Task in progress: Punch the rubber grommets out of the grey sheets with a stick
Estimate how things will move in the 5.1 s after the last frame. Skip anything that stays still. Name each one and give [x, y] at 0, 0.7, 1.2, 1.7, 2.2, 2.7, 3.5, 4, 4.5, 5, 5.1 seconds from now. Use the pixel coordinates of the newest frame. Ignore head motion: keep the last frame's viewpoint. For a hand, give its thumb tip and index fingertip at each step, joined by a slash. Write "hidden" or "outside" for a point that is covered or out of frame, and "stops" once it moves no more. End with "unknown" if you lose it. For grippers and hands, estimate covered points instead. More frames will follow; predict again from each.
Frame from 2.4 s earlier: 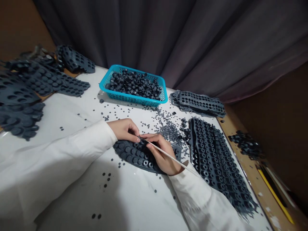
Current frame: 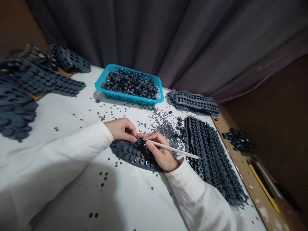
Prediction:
pale wooden stick: [170, 148] [169, 152] [171, 153] [190, 140] [300, 143] [258, 136] [200, 165] [166, 147] [162, 152] [164, 143] [164, 143]
grey rubber grommet sheet: [141, 155] [141, 153] [140, 150] [144, 145] [158, 120] [151, 122] [137, 157] [139, 155] stops
left hand: [136, 141]/[135, 141] [134, 143]/[135, 137] [123, 141]/[120, 131] [129, 132]/[127, 119] [146, 95]/[145, 84] [137, 94]/[136, 84] [149, 138]/[151, 131] outside/[146, 213] outside/[142, 217] [139, 230]/[142, 217] [139, 230]/[142, 215]
right hand: [147, 142]/[146, 141] [146, 140]/[145, 139] [149, 141]/[147, 139] [160, 135]/[157, 137] [211, 116]/[205, 123] [189, 125]/[184, 131] [171, 158]/[169, 154] [149, 140]/[145, 136] [148, 139]/[143, 138] [150, 133]/[147, 132] [149, 134]/[147, 133]

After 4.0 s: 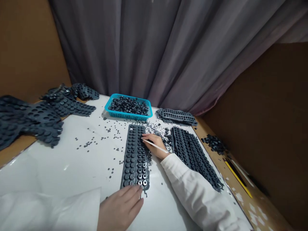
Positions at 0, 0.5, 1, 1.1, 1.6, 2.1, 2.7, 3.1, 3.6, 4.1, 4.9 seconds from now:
pale wooden stick: [155, 146] [153, 151] [154, 144] [154, 145] [157, 137] [155, 144] [156, 140] [155, 142] [159, 135] [158, 135] [156, 138]
left hand: [136, 225]/[144, 201] [138, 212]/[140, 203] [139, 206]/[141, 200] [139, 207]/[141, 200] [138, 209]/[141, 202] [137, 208]/[141, 201] [139, 208]/[141, 201] [140, 209]/[141, 201] [138, 210]/[141, 202] [139, 211]/[141, 201] [139, 208]/[141, 200]
right hand: [143, 141]/[141, 140] [143, 143]/[139, 143] [144, 138]/[142, 138] [143, 139]/[142, 139] [148, 131]/[147, 131] [147, 138]/[145, 139] [147, 136]/[145, 136] [146, 136]/[143, 135] [149, 131]/[147, 130] [146, 132]/[145, 132] [146, 132]/[145, 132]

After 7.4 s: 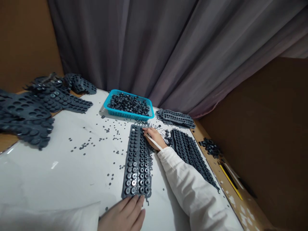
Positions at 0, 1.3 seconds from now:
pale wooden stick: [154, 142] [159, 137]
right hand: [144, 134]/[143, 135] [149, 131]/[149, 131]

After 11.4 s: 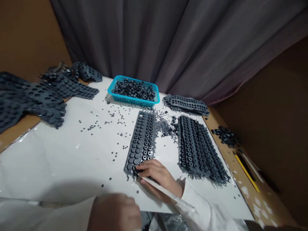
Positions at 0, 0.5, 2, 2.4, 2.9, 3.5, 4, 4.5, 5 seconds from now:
pale wooden stick: [167, 192] [162, 195] [160, 189] [163, 181] [164, 172] [164, 162] [160, 166] [164, 157] [159, 164]
right hand: [142, 180]/[139, 178] [141, 182]/[139, 179] [142, 171]/[139, 170] [144, 166]/[141, 164] [148, 155]/[144, 154] [148, 149]/[145, 147] [142, 155]/[141, 154] [148, 145]/[145, 144] [144, 146]/[141, 146]

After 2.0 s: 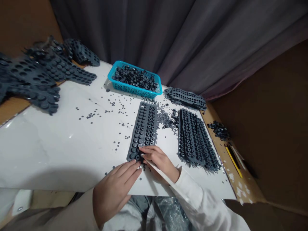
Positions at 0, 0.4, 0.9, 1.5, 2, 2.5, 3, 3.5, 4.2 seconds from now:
pale wooden stick: [164, 176] [167, 169] [167, 161] [167, 152] [163, 155] [168, 147] [162, 154] [165, 142] [164, 140]
right hand: [145, 160]/[143, 159] [147, 155]/[145, 154] [151, 145]/[147, 144] [151, 139]/[148, 138] [146, 145]/[144, 144] [152, 136]/[149, 135] [147, 137]/[144, 137] [148, 135]/[145, 135] [149, 131]/[146, 132]

